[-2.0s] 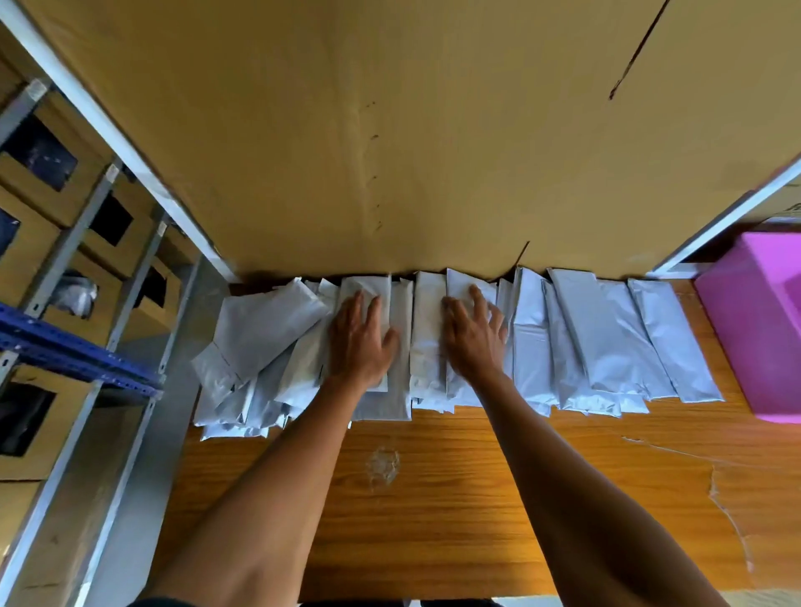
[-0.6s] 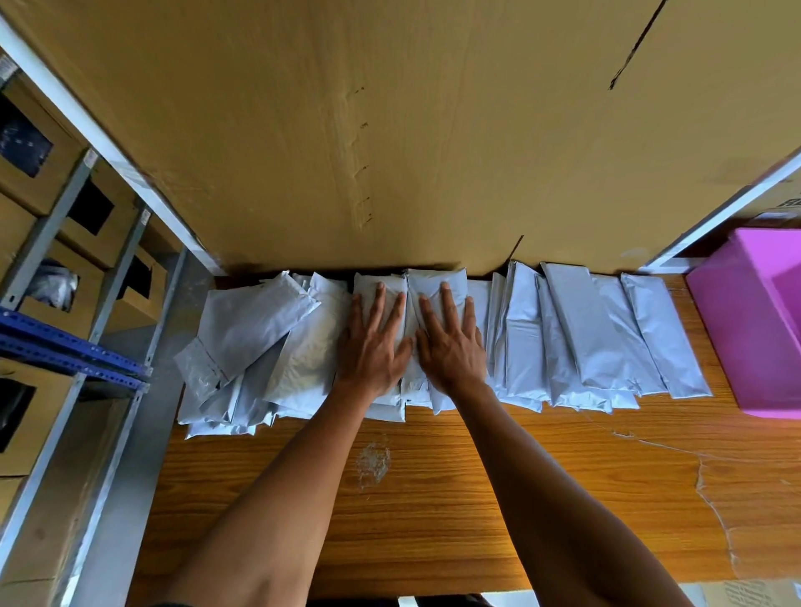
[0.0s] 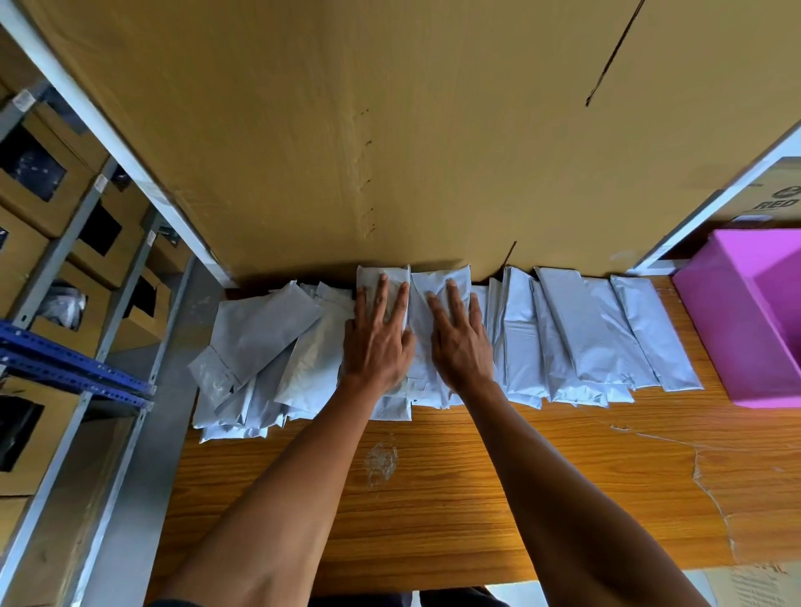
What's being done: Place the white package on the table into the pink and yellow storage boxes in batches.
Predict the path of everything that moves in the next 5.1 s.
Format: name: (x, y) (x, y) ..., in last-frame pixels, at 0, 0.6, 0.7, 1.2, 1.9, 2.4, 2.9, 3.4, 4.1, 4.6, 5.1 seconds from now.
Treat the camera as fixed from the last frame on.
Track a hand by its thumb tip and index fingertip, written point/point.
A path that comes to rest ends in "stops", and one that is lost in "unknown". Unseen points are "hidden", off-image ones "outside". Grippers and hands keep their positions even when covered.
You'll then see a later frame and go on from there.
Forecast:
white package: (382, 330) (502, 352) (543, 366) outside outside outside outside outside outside outside outside
white package: (443, 333) (561, 343) (594, 356) (796, 408) outside outside outside outside outside (766, 329) (753, 330)
left hand: (410, 329)/(400, 283) (510, 342)/(509, 287) (537, 352)/(538, 298) (734, 396)/(742, 338) outside outside outside (771, 318)/(750, 286) (800, 277)/(794, 245) (798, 303)/(799, 273) (754, 327)/(740, 291)
right hand: (438, 329)/(432, 294) (555, 332)/(554, 290) (587, 344)/(588, 301) (783, 397)/(796, 351) outside outside outside outside outside/(797, 267) (766, 322)/(760, 283) (761, 329)/(746, 289)

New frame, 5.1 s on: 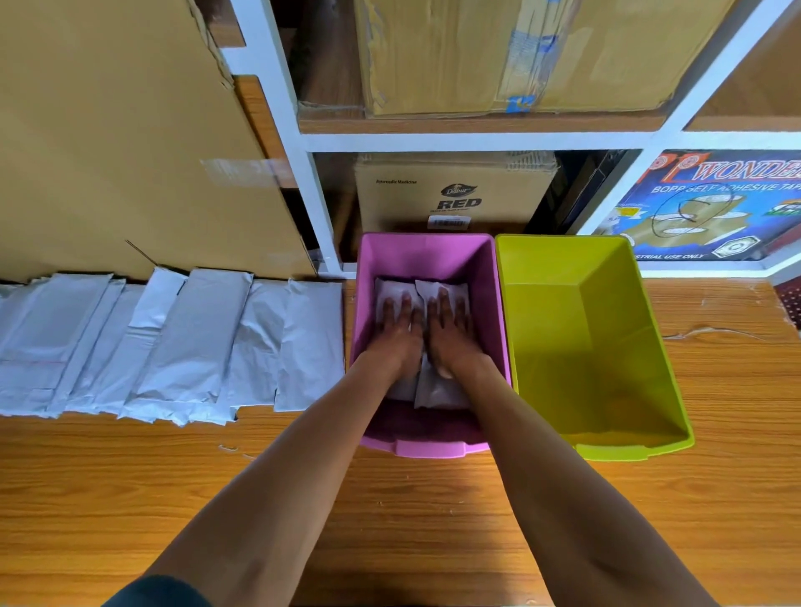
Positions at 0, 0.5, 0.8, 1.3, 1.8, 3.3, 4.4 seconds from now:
left hand: (418, 342)/(417, 302) (400, 365)/(405, 306) (399, 351)/(405, 301) (311, 347)/(310, 314) (122, 408)/(115, 370) (238, 325)/(227, 284) (230, 337)/(221, 293)
right hand: (442, 344)/(436, 298) (446, 363)/(439, 306) (449, 354)/(444, 298) (367, 324)/(373, 293) (183, 389)/(193, 356) (285, 338)/(298, 302) (294, 347)/(297, 312)

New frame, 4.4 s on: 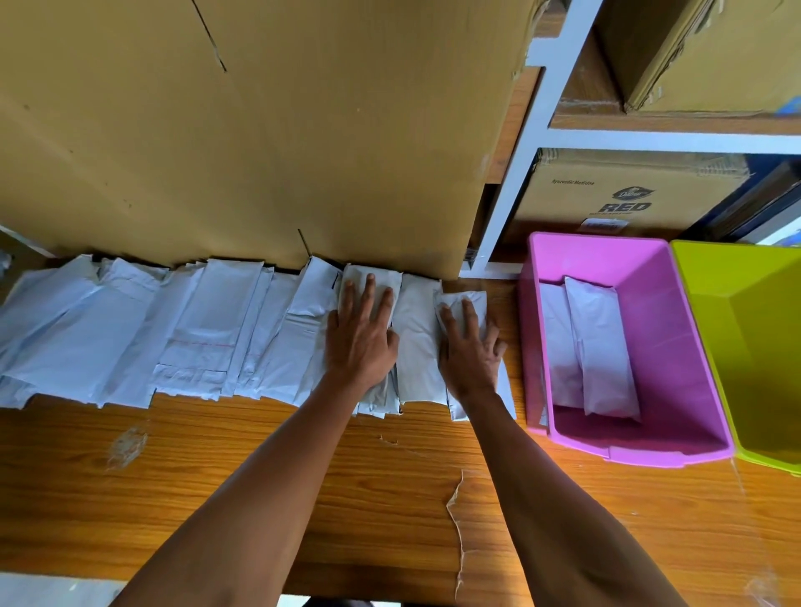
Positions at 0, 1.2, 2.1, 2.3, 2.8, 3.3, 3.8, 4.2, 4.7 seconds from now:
white package: (367, 329) (436, 379) (602, 337) (585, 342) (565, 346) (558, 357) (558, 357) (560, 345) (555, 344)
white package: (473, 354) (544, 392) (710, 313) (714, 314) (705, 311) (649, 319) (610, 349) (610, 349) (602, 346)
left hand: (394, 329)/(386, 285) (473, 371)/(467, 303) (636, 323)/(621, 271) (615, 332)/(608, 283) (582, 346)/(579, 303) (571, 299)/(577, 258) (563, 308)/(570, 270) (575, 330)/(576, 282) (562, 343)/(564, 299)
right hand: (444, 343)/(448, 309) (518, 359)/(527, 310) (682, 287)/(691, 244) (685, 290)/(694, 248) (678, 287)/(685, 246) (617, 298)/(623, 258) (578, 327)/(594, 291) (584, 322)/(593, 288) (576, 326)/(587, 292)

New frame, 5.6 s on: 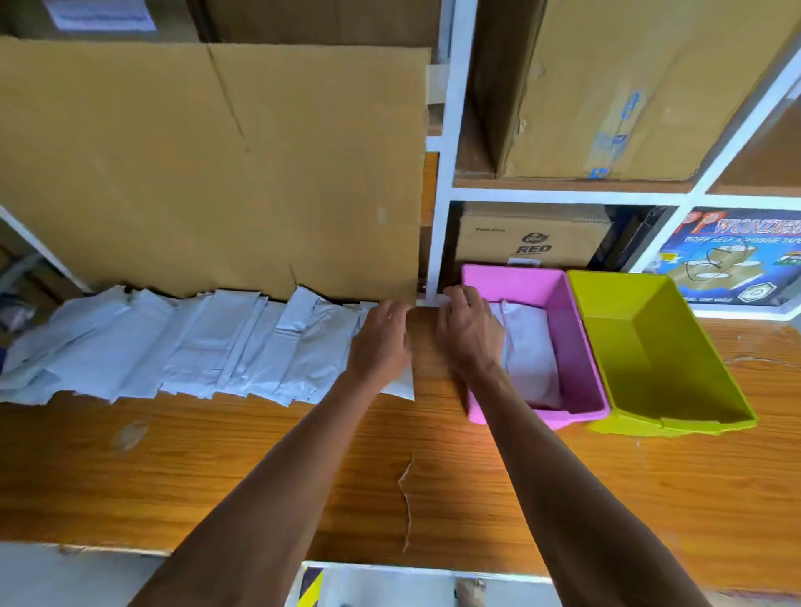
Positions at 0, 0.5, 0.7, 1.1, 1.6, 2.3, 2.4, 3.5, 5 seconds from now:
white package: (320, 352) (320, 352) (320, 352) (324, 348) (330, 351) (335, 358) (336, 359) (346, 339) (504, 334)
white package: (389, 353) (389, 353) (389, 353) (381, 348) (383, 354) (397, 364) (397, 364) (411, 339) (576, 317)
left hand: (398, 335)/(408, 307) (316, 362)/(312, 332) (326, 353)/(319, 320) (338, 338)/(332, 309) (345, 353)/(341, 319) (356, 357)/(348, 323) (355, 358)/(348, 324) (372, 330)/(365, 289) (522, 333)/(512, 290)
right hand: (446, 304)/(449, 297) (352, 347)/(362, 331) (346, 341)/(362, 322) (349, 338)/(362, 315) (351, 344)/(366, 320) (370, 352)/(381, 331) (370, 352)/(380, 331) (390, 322)/(403, 292) (556, 300)/(564, 279)

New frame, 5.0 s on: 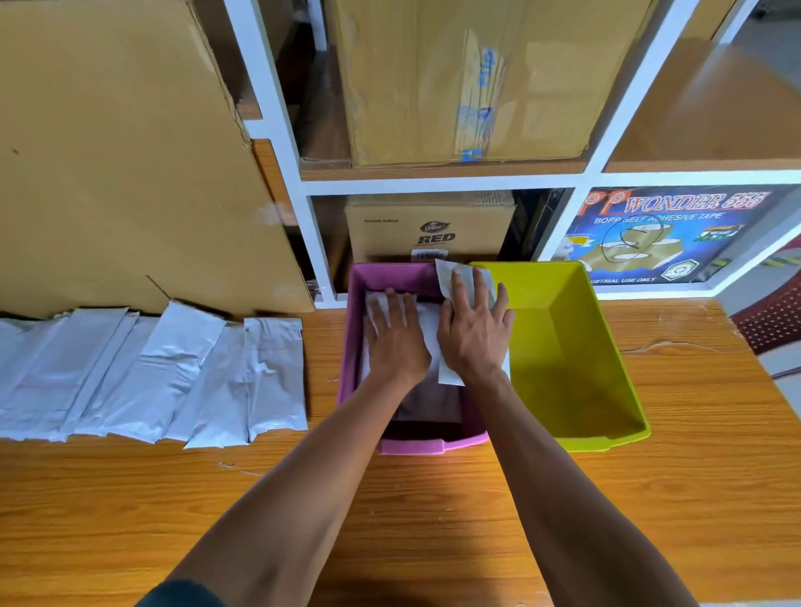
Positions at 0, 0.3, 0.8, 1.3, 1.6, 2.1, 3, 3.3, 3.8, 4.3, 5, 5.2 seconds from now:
white package: (471, 323) (458, 322) (430, 344) (427, 349) stops
white package: (277, 374) (277, 374) (277, 374) (277, 374) (277, 374) (277, 374) (277, 374) (275, 367) (306, 372) (309, 379) stops
left hand: (418, 341)/(406, 293) (407, 363)/(407, 318) (373, 321)/(367, 281) (392, 346)/(397, 301) (391, 354)/(395, 309) (389, 325)/(390, 294) (170, 401)/(173, 364) (195, 394)/(198, 365) (244, 381)/(237, 346) (255, 397)/(249, 356) (262, 406)/(256, 363) (260, 407)/(256, 362)
right hand: (446, 305)/(459, 278) (432, 305)/(444, 275) (405, 325)/(414, 300) (409, 343)/(420, 305) (407, 345)/(419, 311) (404, 322)/(415, 304) (227, 383)/(249, 359) (233, 385)/(252, 353) (262, 384)/(287, 351) (266, 394)/(287, 358) (273, 396)/(288, 363) (270, 401)/(284, 364)

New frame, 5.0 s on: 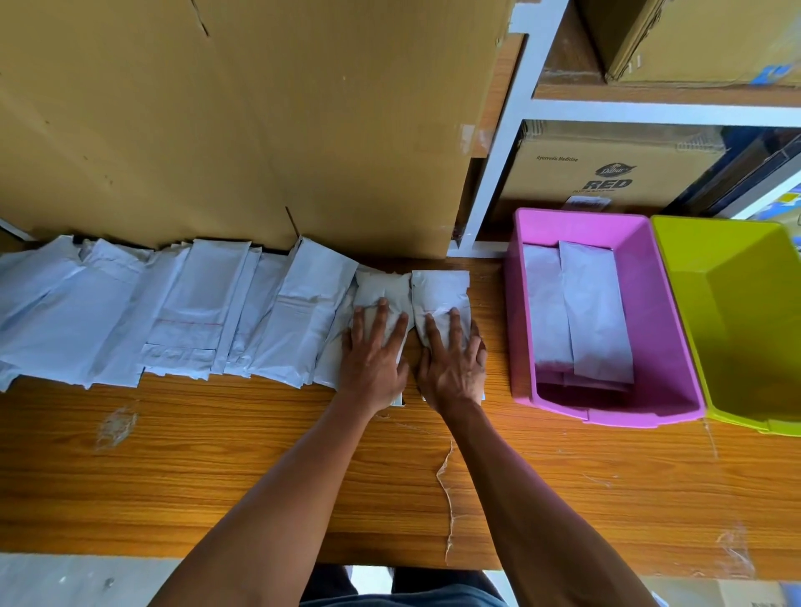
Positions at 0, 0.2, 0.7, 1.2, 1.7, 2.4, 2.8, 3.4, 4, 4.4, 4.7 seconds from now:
white package: (380, 335) (380, 336) (370, 320) (443, 317) (551, 290) (580, 282) (556, 299) (549, 303) (548, 304) (542, 305) (542, 306)
white package: (444, 333) (444, 333) (443, 303) (527, 298) (600, 295) (587, 299) (588, 301) (579, 308) stops
left hand: (409, 359)/(401, 313) (409, 361)/(401, 313) (399, 330)/(387, 278) (479, 337)/(466, 273) (581, 307)/(573, 246) (610, 296)/(598, 243) (583, 309)/(574, 263) (581, 298)/(568, 260) (577, 296)/(571, 256) (568, 300)/(562, 265) (567, 302)/(562, 265)
right hand: (422, 350)/(433, 316) (417, 355)/(429, 316) (420, 332)/(425, 286) (497, 321)/(517, 278) (595, 315)/(605, 271) (587, 323)/(593, 280) (603, 307)/(610, 270) (579, 298)/(591, 264) (577, 300)/(589, 261) (572, 305)/(582, 265) (570, 304)/(579, 267)

